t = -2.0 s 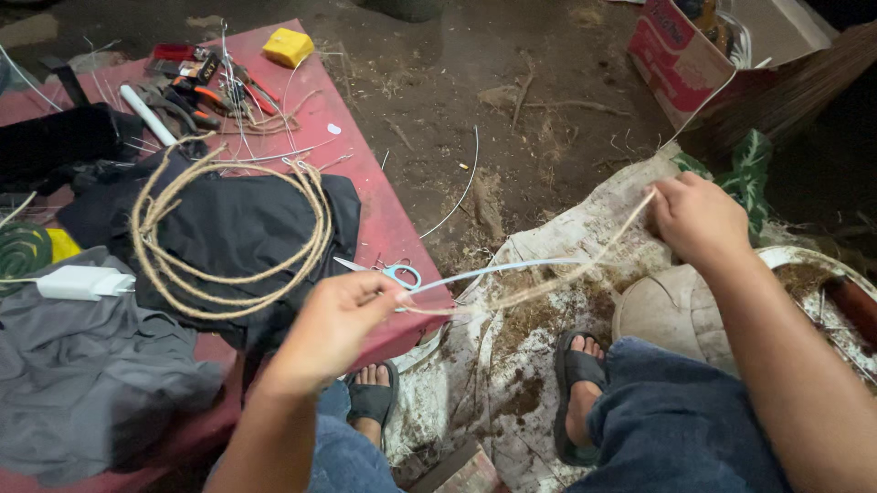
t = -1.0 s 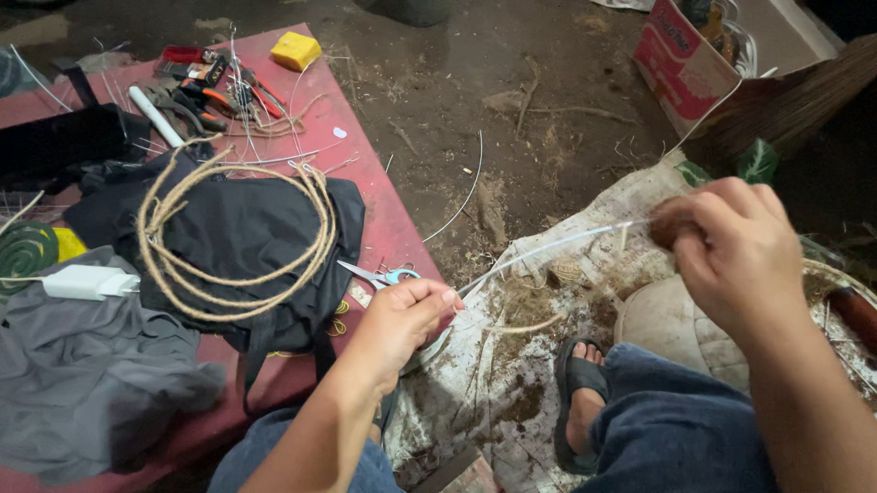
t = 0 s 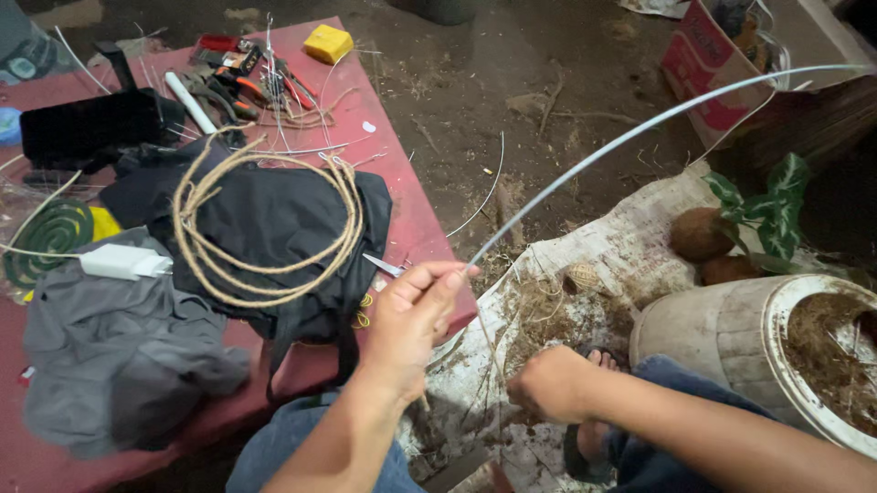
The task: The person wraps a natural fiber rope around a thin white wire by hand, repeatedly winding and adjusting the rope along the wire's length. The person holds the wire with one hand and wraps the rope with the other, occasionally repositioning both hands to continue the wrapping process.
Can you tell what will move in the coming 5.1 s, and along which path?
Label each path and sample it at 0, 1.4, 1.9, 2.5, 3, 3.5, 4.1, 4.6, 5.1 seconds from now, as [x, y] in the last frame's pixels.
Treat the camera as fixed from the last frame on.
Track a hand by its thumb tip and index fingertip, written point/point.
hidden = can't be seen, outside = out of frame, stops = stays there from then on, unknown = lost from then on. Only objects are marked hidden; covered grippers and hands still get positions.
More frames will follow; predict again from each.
thin white wire: [630, 134] [581, 314] [661, 275] [668, 273] [659, 280] [606, 207] [554, 195] [570, 294] [613, 236]
natural fiber rope strand: [493, 349] [552, 281] [521, 324] [515, 339] [512, 368] [510, 342] [554, 257] [564, 279] [518, 295]
left hand: [456, 280]/[469, 273] [456, 322]/[458, 332] [483, 315]/[494, 321] [500, 331]/[506, 322] [497, 328]/[506, 321] [502, 313]/[504, 302] [430, 282]/[437, 283] [424, 318]/[424, 329] [469, 300]/[476, 315]
right hand: [530, 405]/[535, 401] [692, 198]/[696, 199] [547, 336]/[538, 280] [527, 345]/[541, 363] [519, 405]/[542, 401] [518, 375]/[532, 372] [660, 235]/[651, 249] [702, 200]/[705, 205] [579, 295]/[589, 221]

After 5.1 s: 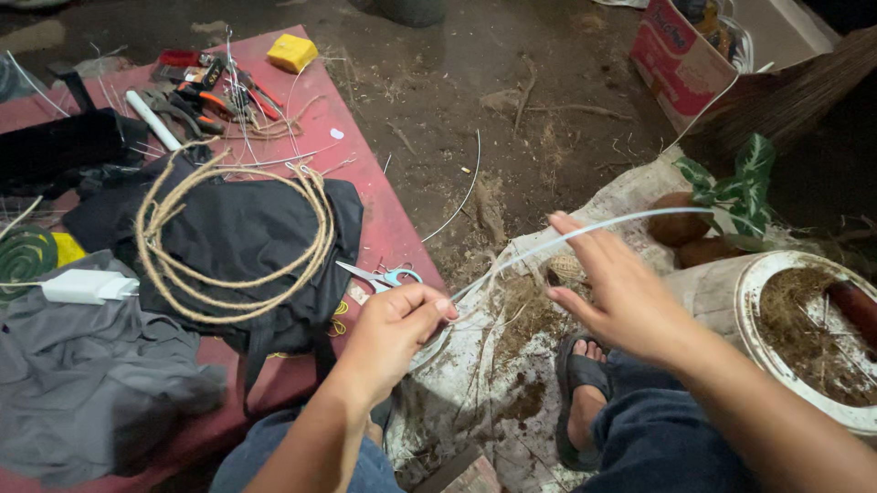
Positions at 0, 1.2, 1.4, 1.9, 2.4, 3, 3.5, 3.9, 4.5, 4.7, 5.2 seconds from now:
thin white wire: [582, 230] [589, 215] [500, 178] [533, 300] [586, 242] [631, 234] [621, 250] [472, 256] [518, 272] [581, 240] [625, 248]
natural fiber rope strand: [493, 294] [486, 320] [488, 285] [526, 279] [497, 282] [487, 307] [487, 338] [534, 263] [484, 282] [496, 285] [497, 303]
left hand: [445, 303]/[453, 317] [444, 287]/[453, 286] [377, 275]/[388, 276] [401, 320]/[407, 329] [437, 304]/[445, 316] [471, 314]/[470, 333] [465, 304]/[477, 303] [379, 299]/[386, 299] [425, 303]/[431, 313] [445, 299]/[455, 307] [465, 308]/[476, 313]
right hand: [552, 290]/[557, 216] [516, 342]/[520, 354] [586, 296]/[582, 313] [674, 191]/[683, 195] [536, 313]/[529, 256] [499, 308]/[514, 332] [508, 372]/[535, 373] [668, 238]/[667, 245] [616, 249]/[612, 240] [547, 326]/[533, 286] [511, 312]/[501, 288]

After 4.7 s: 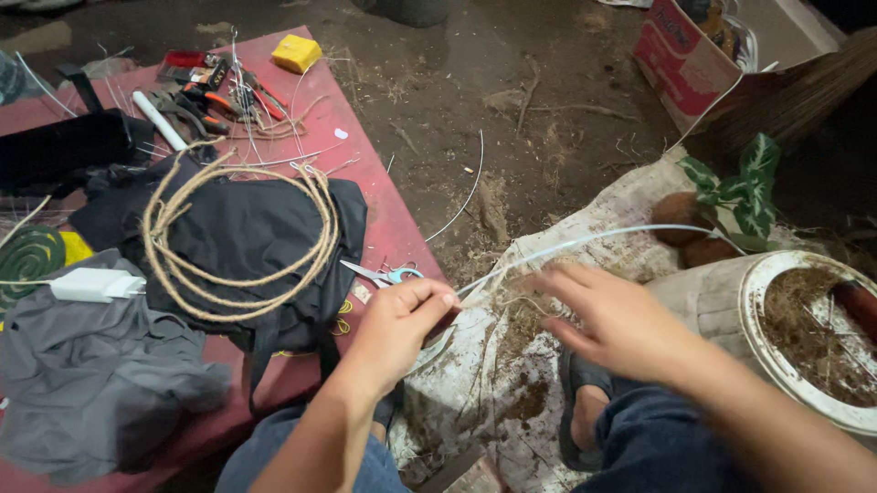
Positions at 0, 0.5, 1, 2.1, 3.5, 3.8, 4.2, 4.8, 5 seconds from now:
thin white wire: [582, 240] [627, 248] [592, 208] [552, 290] [635, 235] [612, 191] [468, 260] [577, 212] [622, 234]
natural fiber rope strand: [497, 285] [499, 303] [480, 331] [513, 283] [476, 339] [487, 318] [537, 257] [492, 268] [501, 302]
left hand: [447, 299]/[457, 307] [467, 307]/[478, 313] [469, 293]/[460, 281] [406, 311]/[408, 322] [444, 298]/[454, 295] [438, 283]/[449, 282] [379, 295]/[390, 296] [441, 287]/[451, 292] [467, 305]/[476, 312]
right hand: [549, 325]/[534, 285] [512, 311]/[503, 287] [488, 351]/[510, 355] [652, 183]/[661, 183] [495, 391]/[514, 383] [524, 353]/[534, 348] [685, 227]/[687, 226] [597, 303]/[586, 275] [525, 302]/[526, 228]

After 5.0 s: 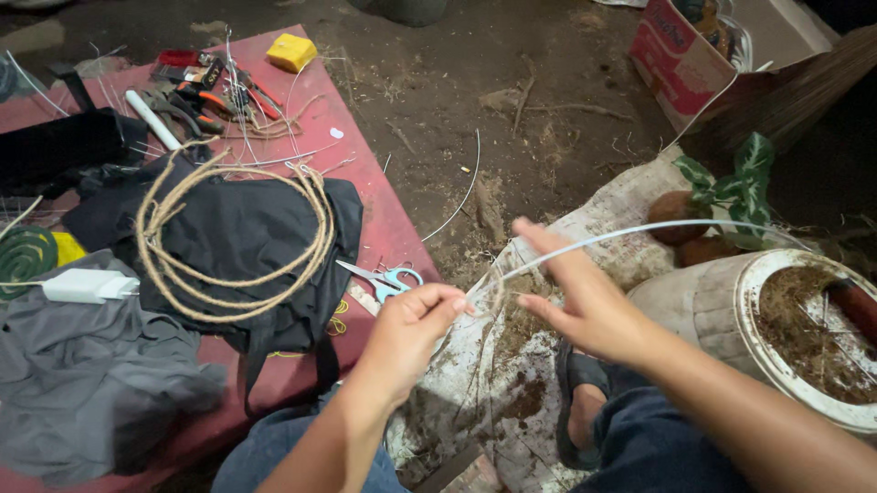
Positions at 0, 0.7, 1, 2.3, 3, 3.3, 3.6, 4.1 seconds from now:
thin white wire: [617, 233] [564, 216] [612, 220] [641, 262] [647, 254] [591, 218] [488, 252] [562, 231]
natural fiber rope strand: [496, 301] [485, 336] [487, 326] [502, 317] [492, 353] [500, 318] [538, 254] [491, 275]
left hand: [462, 305]/[471, 311] [469, 306]/[472, 306] [459, 298]/[463, 302] [473, 318]/[480, 329] [476, 316]/[481, 315] [441, 293]/[448, 295] [379, 298]/[389, 301] [434, 294]/[444, 302]
right hand: [520, 302]/[521, 227] [497, 371]/[513, 367] [513, 355]/[530, 353] [515, 315]/[502, 294] [503, 390]/[535, 385] [549, 336]/[565, 343] [679, 224]/[679, 233] [622, 268]/[616, 259]

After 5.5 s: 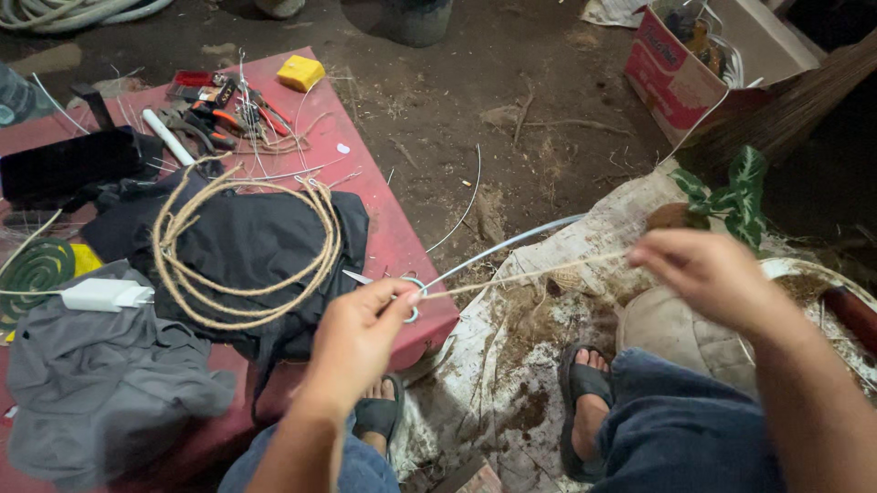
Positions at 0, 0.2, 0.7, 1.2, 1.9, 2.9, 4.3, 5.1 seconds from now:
thin white wire: [507, 242] [501, 280] [574, 224] [597, 224] [506, 239] [619, 236] [610, 256] [544, 281]
natural fiber rope strand: [528, 275] [549, 263] [490, 283] [479, 333] [531, 275] [492, 307] [495, 334] [505, 308]
left hand: [412, 301]/[413, 300] [399, 317]/[405, 318] [446, 303]/[455, 308] [471, 318]/[476, 325] [413, 300]/[416, 298] [460, 311]/[473, 317] [476, 318]/[482, 314] [447, 316]/[453, 326]
right hand: [630, 260]/[629, 263] [690, 220]/[694, 219] [606, 306]/[587, 290] [478, 360]/[495, 360] [633, 267]/[636, 282] [521, 318]/[509, 253] [516, 360]/[531, 356] [654, 220]/[654, 208]

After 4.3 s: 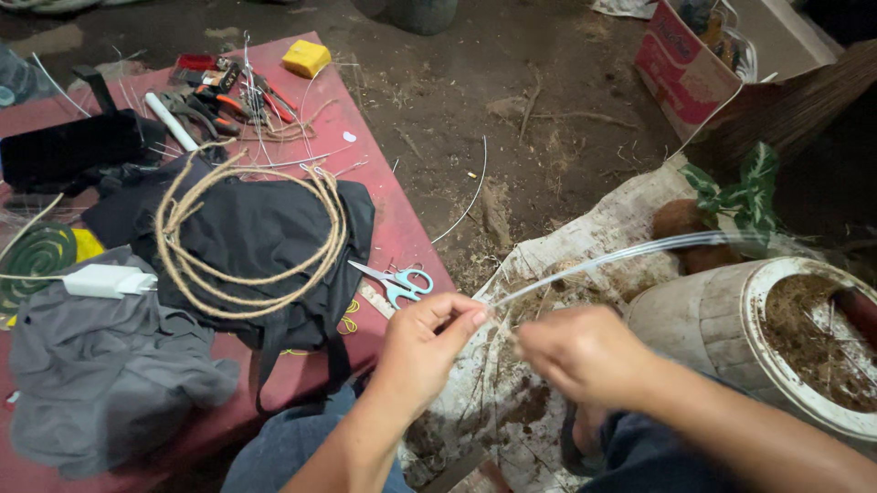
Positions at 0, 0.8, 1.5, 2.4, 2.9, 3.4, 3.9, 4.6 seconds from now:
thin white wire: [623, 253] [554, 277] [643, 213] [650, 219] [547, 196] [568, 326] [777, 317] [778, 251]
natural fiber rope strand: [503, 330] [513, 304] [509, 307] [519, 320] [547, 271] [546, 298] [582, 342] [591, 346]
left hand: [484, 314]/[489, 310] [453, 311]/[460, 321] [471, 305]/[484, 315] [481, 314]/[490, 305] [425, 279]/[434, 278] [432, 333]/[436, 340] [548, 346]/[555, 360] [574, 336]/[582, 330]
right hand: [524, 357]/[538, 353] [669, 216]/[669, 204] [536, 315]/[550, 333] [552, 341]/[584, 346] [669, 268]/[660, 269] [719, 216]/[718, 215] [619, 385]/[644, 327] [600, 370]/[603, 383]

